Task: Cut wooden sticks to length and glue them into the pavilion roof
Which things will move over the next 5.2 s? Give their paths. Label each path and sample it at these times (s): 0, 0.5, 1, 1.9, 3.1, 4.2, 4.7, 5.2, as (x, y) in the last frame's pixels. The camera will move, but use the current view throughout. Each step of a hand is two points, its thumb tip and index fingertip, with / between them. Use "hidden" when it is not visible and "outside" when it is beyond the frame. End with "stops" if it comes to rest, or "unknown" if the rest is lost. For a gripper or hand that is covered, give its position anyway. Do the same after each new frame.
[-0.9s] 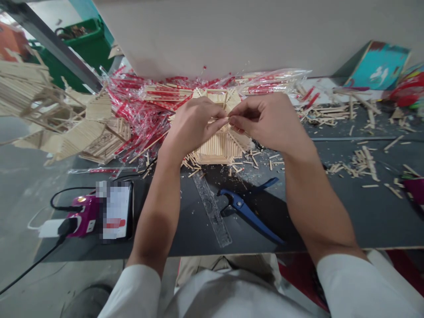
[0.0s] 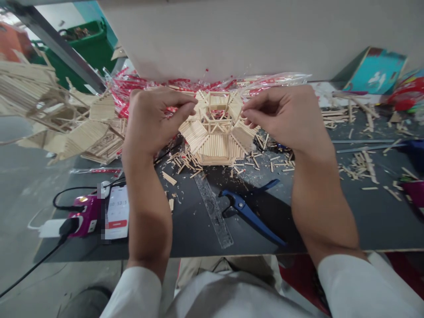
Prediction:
left hand: (194, 105)/(198, 106) (178, 121)/(172, 123) (175, 130)/(173, 137) (192, 119)/(190, 127) (222, 128)/(221, 120) (222, 124)/(220, 121) (198, 116)/(199, 116) (207, 192)/(211, 191)
right hand: (244, 115)/(242, 116) (279, 78)/(277, 95) (277, 96)/(285, 89) (255, 129)/(259, 113) (238, 123)/(231, 118) (237, 125)/(230, 124) (269, 115)/(265, 115) (269, 156)/(262, 155)

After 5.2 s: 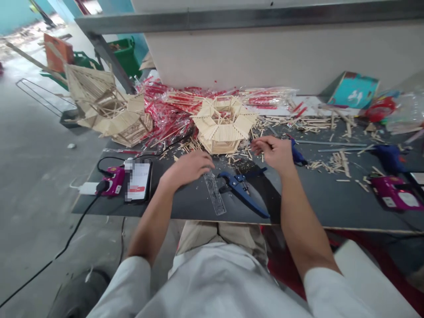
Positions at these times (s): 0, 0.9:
clear plastic ruler: (215, 192) (207, 197)
left hand: (209, 167)/(213, 169) (202, 175)/(203, 181)
right hand: (256, 142)/(252, 143) (265, 143)/(257, 141)

